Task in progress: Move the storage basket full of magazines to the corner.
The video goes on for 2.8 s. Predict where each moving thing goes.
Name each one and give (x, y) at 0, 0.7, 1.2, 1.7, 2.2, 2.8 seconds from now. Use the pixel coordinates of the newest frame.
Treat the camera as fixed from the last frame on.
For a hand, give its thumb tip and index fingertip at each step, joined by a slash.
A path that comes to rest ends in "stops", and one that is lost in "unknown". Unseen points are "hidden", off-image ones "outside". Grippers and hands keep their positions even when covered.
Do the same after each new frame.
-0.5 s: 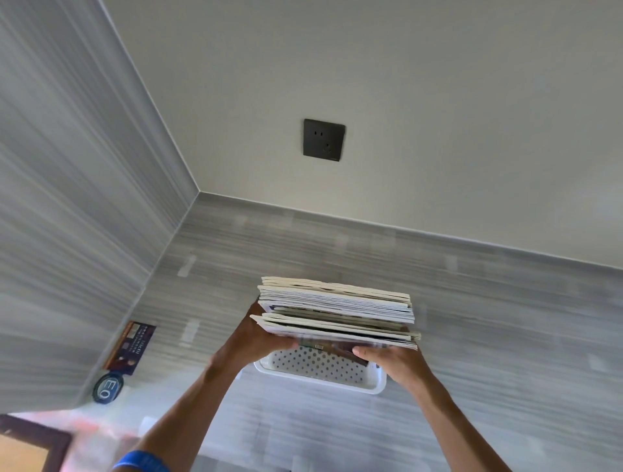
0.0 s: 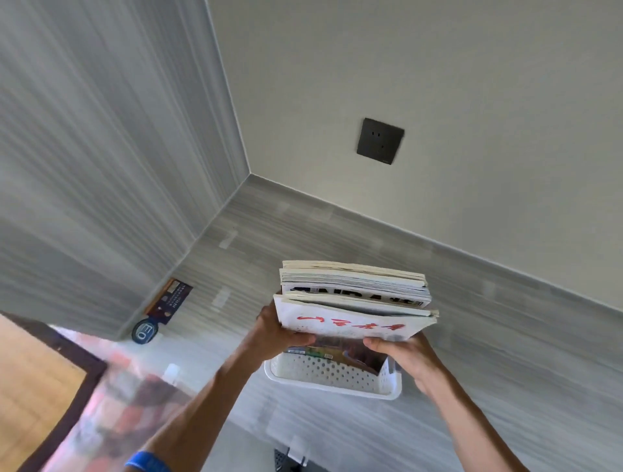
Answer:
white perforated storage basket: (333, 373) (163, 325) (156, 296) (148, 299) (151, 286) (156, 287)
stack of magazines: (353, 307) (134, 273) (118, 254) (111, 249) (114, 252) (144, 255)
left hand: (308, 348)/(300, 311) (141, 324)/(111, 314) (129, 299)/(88, 309) (122, 292)/(91, 293) (149, 311)/(157, 301) (156, 312)/(173, 289)
right hand: (358, 346)/(365, 328) (189, 281)/(182, 265) (171, 250)/(159, 232) (165, 233)/(165, 241) (197, 303)/(206, 289) (186, 303)/(183, 297)

